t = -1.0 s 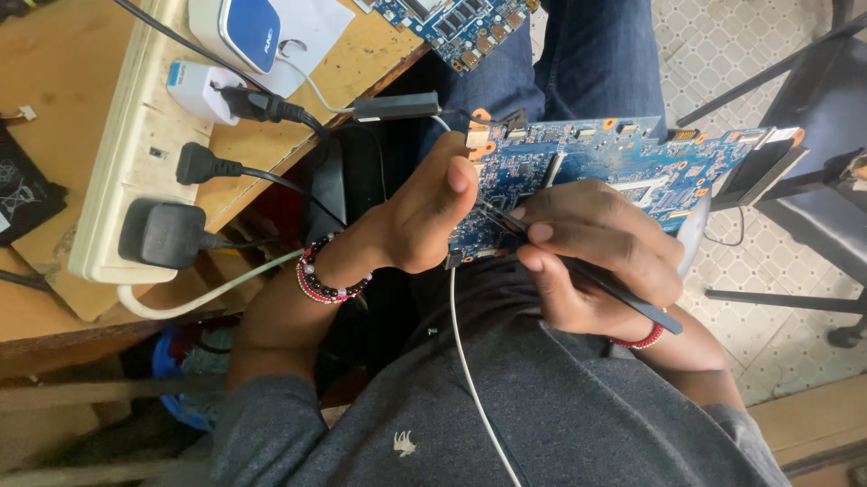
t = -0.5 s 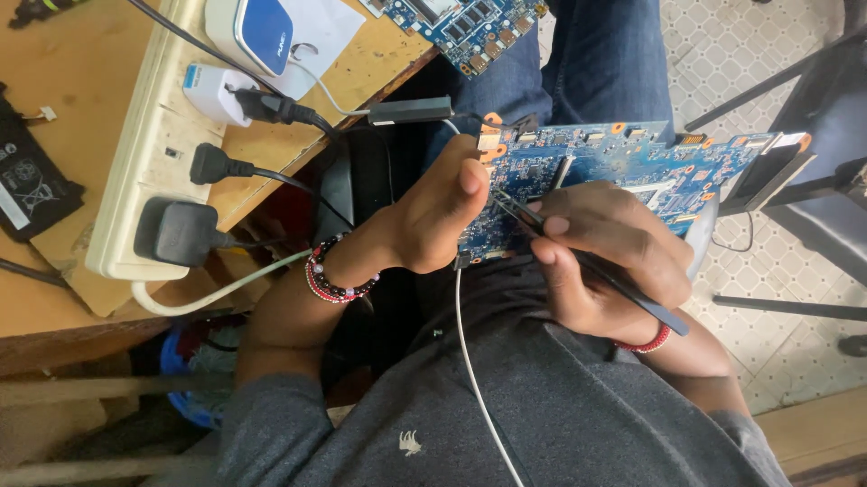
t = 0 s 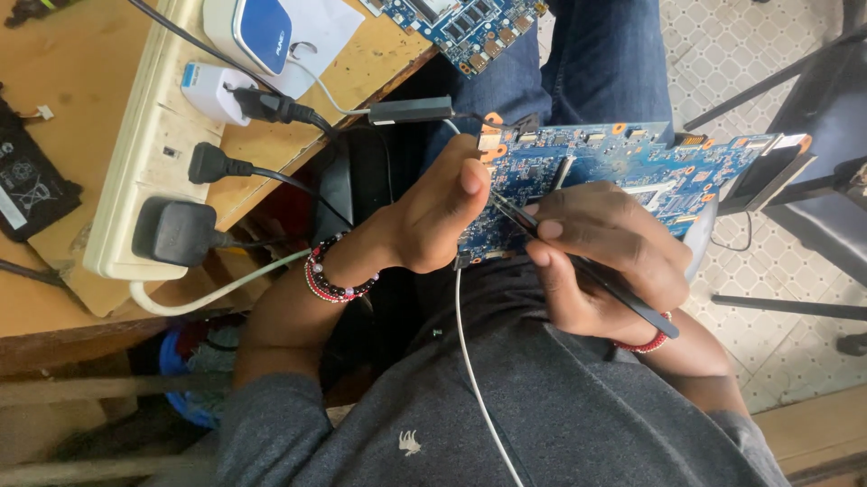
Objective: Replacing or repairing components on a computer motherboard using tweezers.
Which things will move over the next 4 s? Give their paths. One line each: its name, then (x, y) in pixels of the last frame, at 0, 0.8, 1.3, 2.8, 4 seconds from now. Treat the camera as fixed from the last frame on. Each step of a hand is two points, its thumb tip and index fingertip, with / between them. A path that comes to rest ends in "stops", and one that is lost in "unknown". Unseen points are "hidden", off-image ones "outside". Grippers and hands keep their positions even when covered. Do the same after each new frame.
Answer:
left hand: (469, 183)/(503, 173) (467, 183)/(503, 168) (466, 181)/(493, 184) (475, 180)/(487, 197) (475, 179)/(495, 193)

